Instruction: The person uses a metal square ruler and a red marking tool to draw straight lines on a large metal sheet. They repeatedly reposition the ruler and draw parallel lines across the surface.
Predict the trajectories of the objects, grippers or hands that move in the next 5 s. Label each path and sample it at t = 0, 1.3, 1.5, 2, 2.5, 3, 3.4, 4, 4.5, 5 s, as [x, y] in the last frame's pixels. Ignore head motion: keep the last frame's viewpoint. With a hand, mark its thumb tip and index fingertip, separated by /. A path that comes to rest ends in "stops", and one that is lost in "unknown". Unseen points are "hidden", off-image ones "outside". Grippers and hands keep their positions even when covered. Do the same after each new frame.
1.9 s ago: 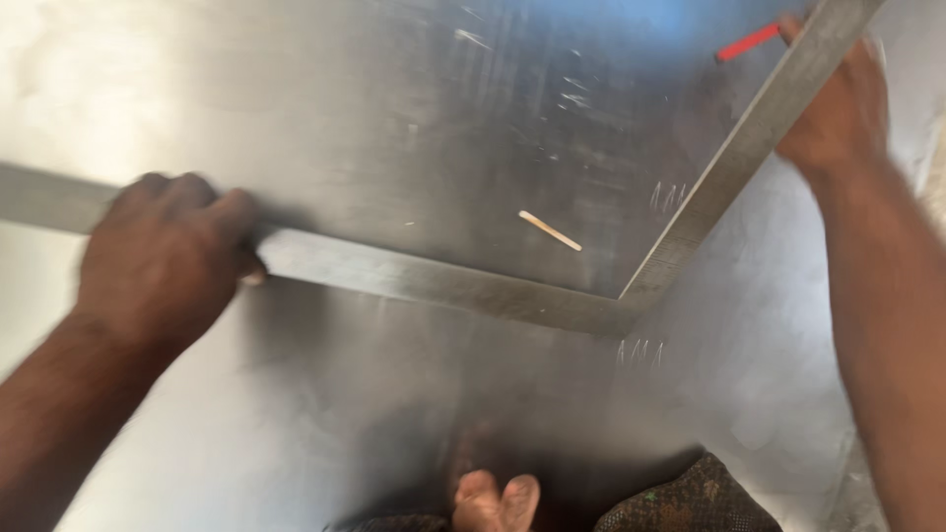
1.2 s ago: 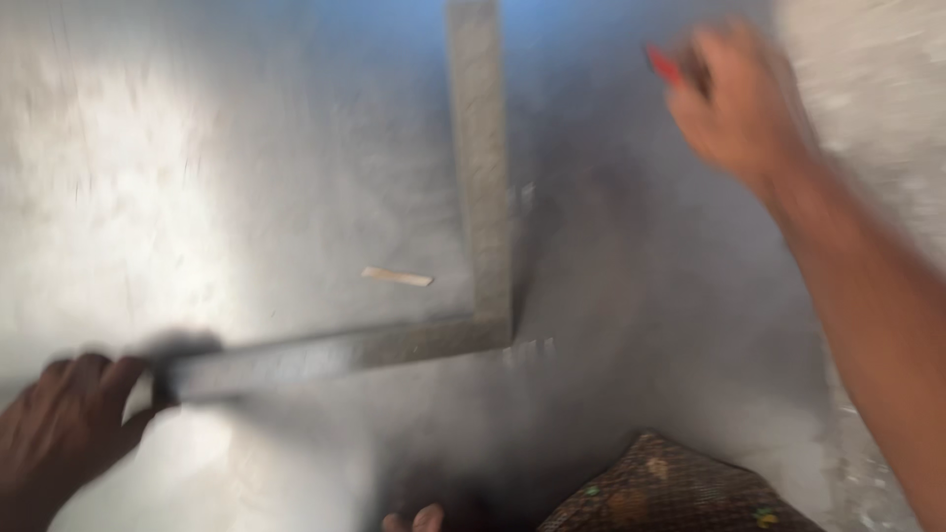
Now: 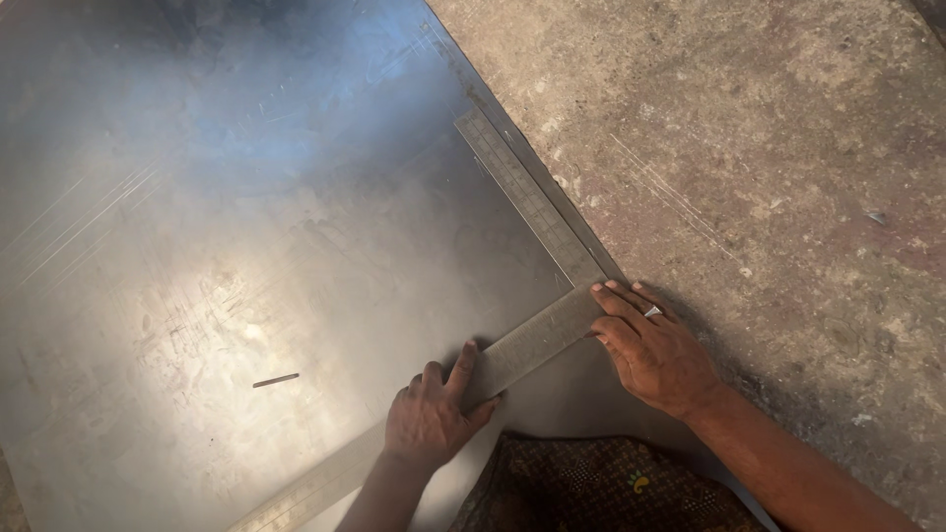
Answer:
L-shaped metal square ruler: [526, 347] [521, 339] [520, 337] [520, 338] [518, 337] [517, 336] [518, 335] [517, 335] [516, 334] [505, 328]
left hand: [488, 412]/[462, 347] [489, 400]/[467, 335] [488, 399]/[465, 335] [487, 399]/[464, 334] [485, 399]/[462, 335] [484, 397]/[463, 333] [482, 396]/[462, 332] [481, 396]/[462, 329] [479, 399]/[456, 331] [468, 396]/[445, 327]

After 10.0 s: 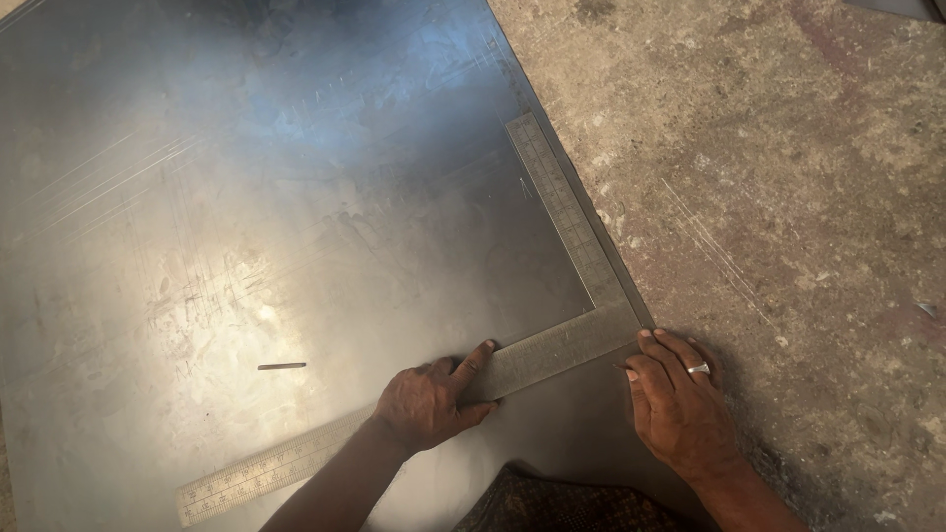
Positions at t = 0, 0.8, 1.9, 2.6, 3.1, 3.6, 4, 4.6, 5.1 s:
L-shaped metal square ruler: [542, 355] [545, 357] [537, 360] [535, 358] [544, 358] [541, 361] [539, 365] [549, 370] [529, 392]
red marking tool: [624, 366] [628, 368] [680, 295] [549, 149] [566, 158] [652, 304] [556, 158] [676, 371] [640, 396]
left hand: [495, 412]/[487, 341] [494, 413]/[488, 343] [485, 416]/[480, 344] [482, 416]/[480, 345] [485, 416]/[486, 342] [484, 419]/[485, 345] [485, 424]/[484, 352] [484, 425]/[487, 347] [475, 455]/[472, 371]
right hand: [630, 374]/[633, 360] [634, 376]/[637, 363] [684, 307]/[676, 291] [556, 161]/[562, 160] [578, 174]/[567, 156] [660, 329]/[645, 295] [563, 169]/[561, 163] [679, 393]/[667, 352] [650, 400]/[654, 389]

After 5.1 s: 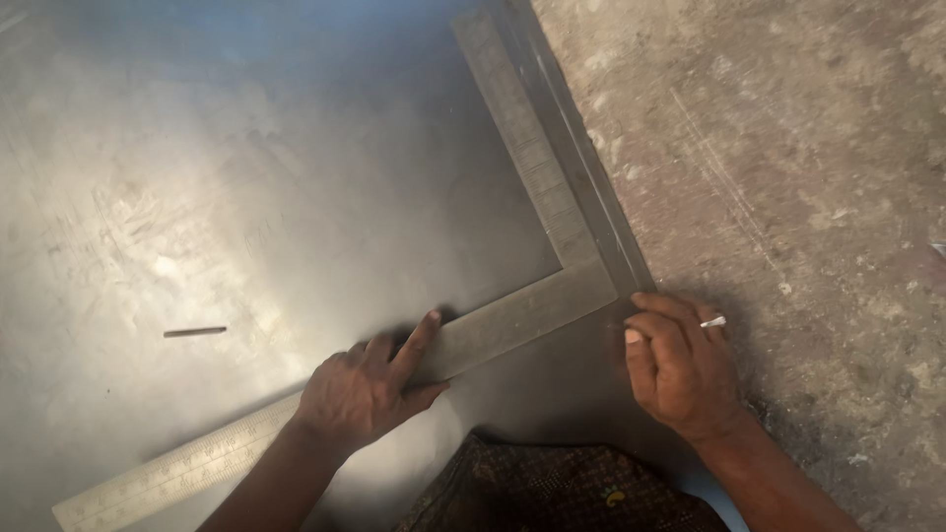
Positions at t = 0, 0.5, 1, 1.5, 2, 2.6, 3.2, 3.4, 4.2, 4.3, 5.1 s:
red marking tool: [625, 324] [608, 331] [607, 328] [603, 326] [600, 327] [598, 326] [601, 320] [600, 317] [564, 124] [543, 92] [510, 42]
right hand: [636, 328]/[640, 316] [618, 332]/[624, 321] [614, 332]/[619, 321] [613, 330]/[618, 318] [612, 330]/[614, 317] [608, 333]/[612, 316] [611, 327]/[614, 312] [613, 324]/[616, 311] [575, 140]/[574, 123] [553, 110]/[550, 88] [517, 55]/[511, 32]

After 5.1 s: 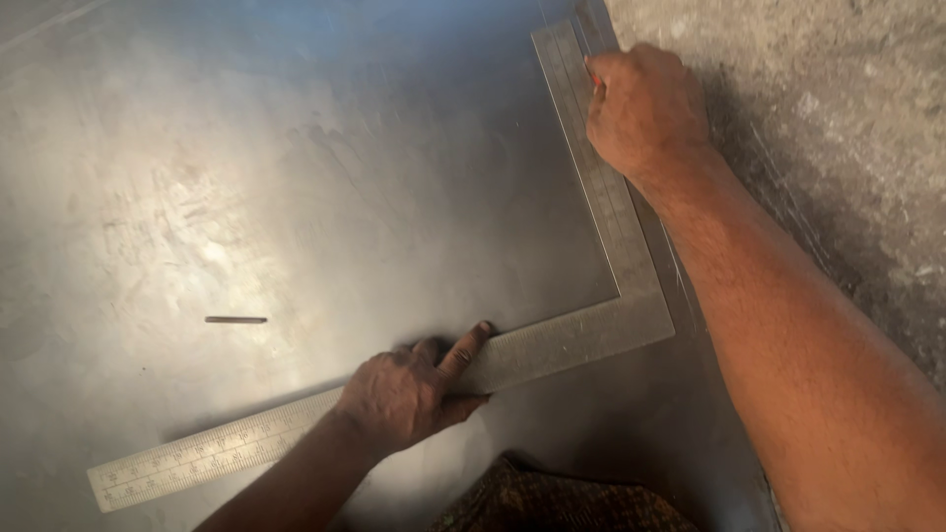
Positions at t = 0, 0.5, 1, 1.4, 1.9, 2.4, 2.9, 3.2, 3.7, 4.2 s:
L-shaped metal square ruler: [551, 346] [565, 345] [559, 347] [561, 341] [562, 364] [554, 371] [554, 371] [551, 371] stops
red marking tool: [594, 75] [712, 383] [611, 80] [649, 176] [681, 389] [659, 398] [657, 398] [655, 397] [652, 394] [646, 394]
left hand: [485, 407]/[484, 322] [490, 409]/[492, 321] [491, 411]/[492, 325] [486, 409]/[488, 319] [494, 430]/[497, 338] [483, 434]/[489, 346] [481, 437]/[488, 348] [477, 439]/[483, 348] stops
right hand: [600, 88]/[597, 66] [714, 400]/[702, 351] [618, 96]/[613, 78] [656, 202]/[640, 168] [689, 391]/[695, 380] [670, 404]/[677, 390] [669, 404]/[675, 389] [667, 403]/[674, 389] [662, 401]/[671, 387] [657, 402]/[666, 387]

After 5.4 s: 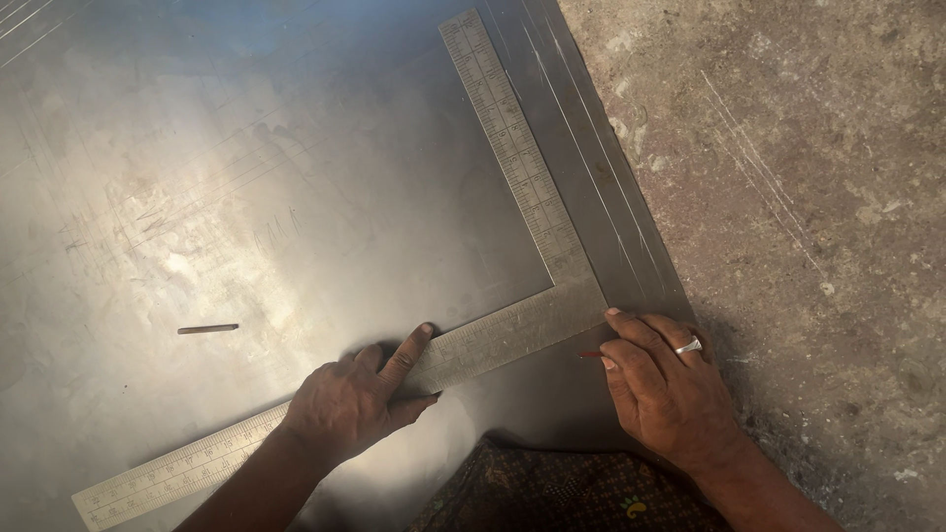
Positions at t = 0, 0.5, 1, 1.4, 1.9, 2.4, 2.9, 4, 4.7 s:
red marking tool: [591, 355] [592, 351] [591, 349] [591, 350] [589, 350] [590, 226] [497, 46] [584, 210] [502, 45]
right hand: [603, 363]/[609, 346] [605, 358]/[612, 343] [604, 355]/[610, 340] [601, 357]/[607, 342] [601, 360]/[607, 341] [606, 242]/[602, 229] [507, 61]/[511, 59] [599, 253]/[590, 208] [514, 57]/[507, 34]

